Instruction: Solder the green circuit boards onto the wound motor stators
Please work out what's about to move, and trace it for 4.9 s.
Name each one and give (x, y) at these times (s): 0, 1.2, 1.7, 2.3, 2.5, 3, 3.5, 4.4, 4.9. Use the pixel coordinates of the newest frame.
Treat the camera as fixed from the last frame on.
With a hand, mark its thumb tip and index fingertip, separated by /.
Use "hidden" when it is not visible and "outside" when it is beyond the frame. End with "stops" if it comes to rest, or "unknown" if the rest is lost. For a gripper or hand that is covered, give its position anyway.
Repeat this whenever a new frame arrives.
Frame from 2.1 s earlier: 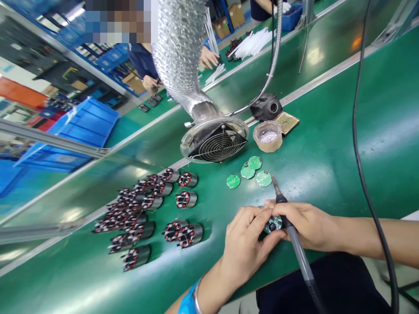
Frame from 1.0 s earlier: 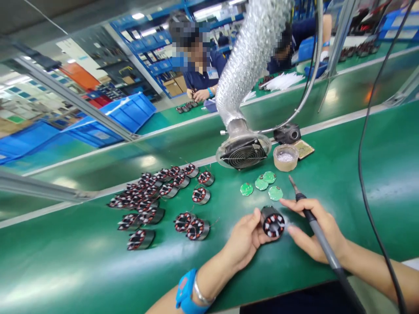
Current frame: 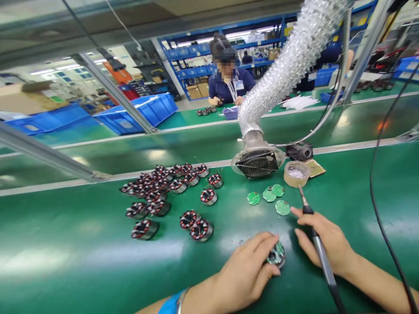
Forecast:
soldering iron: (318, 242) (300, 236) (304, 234) (303, 221) (306, 224) (321, 224) (306, 245) (302, 234) (300, 238)
stator with fitted circuit board: (276, 255) (279, 266) stops
wound motor stator: (208, 197) (281, 229) (282, 228) (281, 229) stops
round green circuit board: (282, 208) (282, 208) (282, 208) (283, 207) (287, 211) (292, 216) (282, 229) stops
left hand: (280, 272)/(285, 239) (275, 223)/(267, 223) (274, 232)/(275, 229) (276, 226)/(271, 231) (270, 222)/(265, 225) (266, 237)/(271, 220) (271, 220)/(276, 219) (281, 234)/(276, 235) (277, 231)/(275, 233)
right hand: (302, 232)/(297, 226) (280, 240)/(281, 221) (284, 241)/(286, 222) (294, 217)/(287, 210) (294, 219)/(289, 210) (295, 223)/(293, 212) (286, 236)/(281, 227) (284, 233)/(276, 218) (287, 226)/(278, 226)

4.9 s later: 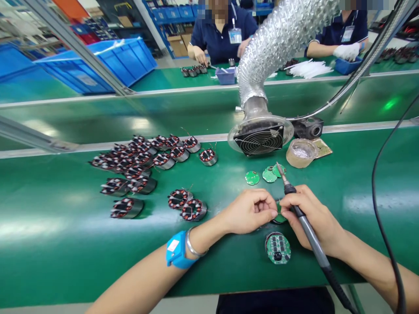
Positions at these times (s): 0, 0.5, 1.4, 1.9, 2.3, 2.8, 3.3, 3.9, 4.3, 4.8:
soldering iron: (304, 224) (305, 230) (344, 266) (345, 267) (315, 225) (320, 225) (300, 239) (357, 263) (349, 264) (344, 275)
left hand: (278, 214)/(275, 216) (274, 217)/(274, 219) (272, 216)/(272, 220) (271, 215)/(271, 220) (271, 214)/(273, 218) (286, 221)/(281, 223) (278, 221)/(274, 225) (276, 221)/(279, 227) (275, 221)/(278, 228) (274, 221)/(276, 230)
right hand: (290, 210)/(281, 210) (291, 219)/(279, 214) (331, 255)/(314, 243) (333, 257)/(317, 246) (296, 216)/(286, 211) (295, 218)/(287, 207) (294, 224)/(277, 217) (337, 253)/(320, 232) (334, 255)/(316, 242) (330, 263)/(312, 251)

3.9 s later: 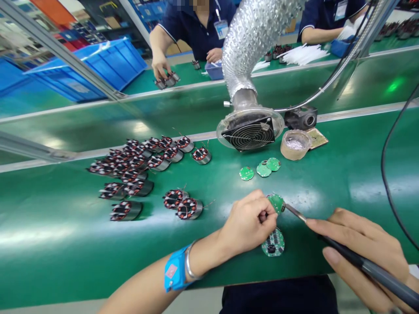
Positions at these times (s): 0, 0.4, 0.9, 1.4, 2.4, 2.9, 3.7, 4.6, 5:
soldering iron: (347, 254) (339, 254) (335, 265) (346, 239) (308, 212) (307, 213) (307, 210) (298, 204) (292, 206)
left hand: (270, 214)/(272, 220) (269, 215)/(271, 222) (267, 215)/(270, 223) (267, 216)/(269, 222) (272, 214)/(277, 211) (271, 212)/(277, 212) (255, 210)/(264, 210) (279, 210)/(268, 210) (274, 210)/(265, 209)
right hand: (328, 244)/(310, 224) (325, 246)/(306, 235) (322, 254)/(303, 243) (327, 230)/(315, 221) (282, 209)/(279, 200) (283, 208)/(279, 201) (282, 210)/(280, 199) (280, 207)/(271, 193) (276, 198)/(266, 195)

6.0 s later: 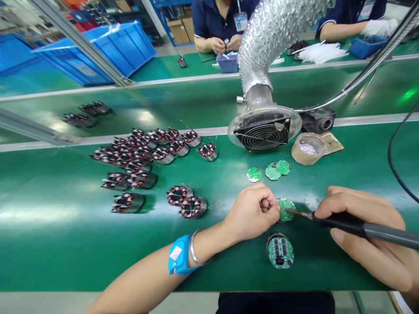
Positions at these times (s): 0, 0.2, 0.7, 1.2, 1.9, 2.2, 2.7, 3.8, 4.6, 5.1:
soldering iron: (357, 227) (355, 227) (352, 226) (363, 191) (309, 222) (316, 226) (320, 219) (308, 227) (303, 236) (305, 230)
wound motor stator: (285, 212) (285, 212) (285, 212) (286, 211) (280, 216) (281, 215) (282, 215) (282, 221) stops
round green circuit board: (285, 209) (285, 210) (286, 210) (286, 209) (278, 208) (282, 211) (284, 213) (283, 219) stops
left hand: (274, 209)/(275, 212) (274, 210)/(275, 212) (273, 209)/(274, 213) (273, 209)/(274, 212) (277, 220)/(274, 206) (277, 222)/(277, 207) (277, 224)/(281, 204) (286, 232)/(289, 208) (285, 228)/(286, 208) (287, 243)/(284, 203)
right hand: (334, 224)/(322, 224) (333, 224)/(321, 226) (330, 225)/(320, 228) (337, 180)/(335, 165) (285, 206)/(277, 210) (293, 222)/(285, 216) (289, 226)/(290, 206) (287, 230)/(288, 212) (288, 230)/(283, 212) (286, 232)/(285, 209)

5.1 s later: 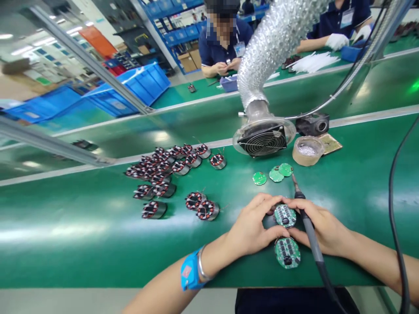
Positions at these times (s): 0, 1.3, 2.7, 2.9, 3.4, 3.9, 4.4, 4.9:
soldering iron: (308, 224) (312, 229) (311, 220) (313, 223) (314, 228) (323, 220) (322, 210) (322, 206)
wound motor stator: (283, 216) (282, 218) (286, 215) (287, 213) (288, 215) (290, 211) stops
round green circuit board: (285, 215) (283, 217) (286, 214) (287, 212) (288, 215) (292, 211) (294, 208) (294, 205)
left hand: (292, 237)/(286, 201) (285, 235)/(284, 208) (277, 214)/(276, 214) (282, 211)/(275, 214) (275, 212)/(275, 220) (282, 205)/(277, 209) (285, 209)/(279, 205) (287, 208)/(285, 207)
right hand: (292, 228)/(288, 206) (292, 226)/(290, 215) (292, 224)/(289, 208) (293, 222)/(290, 209) (291, 228)/(291, 208) (296, 221)/(300, 205) (297, 220)/(300, 200) (298, 218)/(299, 197)

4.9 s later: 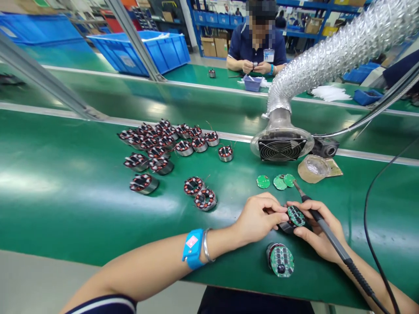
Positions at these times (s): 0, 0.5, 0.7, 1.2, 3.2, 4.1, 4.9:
soldering iron: (323, 224) (328, 223) (333, 226) (327, 231) (333, 226) (314, 216) (320, 221)
round green circuit board: (296, 216) (297, 204) hidden hidden hidden hidden hidden
wound motor stator: (225, 154) (225, 154) (225, 154) (225, 154) (233, 181) hidden (262, 218)
round green circuit board: (289, 181) (289, 181) (289, 181) (289, 181) (289, 181) (296, 187) (308, 207)
round green circuit board: (280, 182) (280, 182) (280, 182) (280, 182) (280, 182) (285, 185) (288, 209)
left hand: (292, 218)/(287, 217) (296, 213)/(294, 206) (291, 202)/(297, 215) (293, 213)/(290, 213) (237, 191)/(240, 174) (289, 212)/(288, 193) (261, 235)/(264, 209)
right hand: (296, 230)/(302, 210) (303, 209)/(306, 198) (307, 206)/(307, 201) (302, 213)/(302, 204) (311, 214)/(313, 209) (302, 204)/(300, 195) (309, 218)/(306, 209)

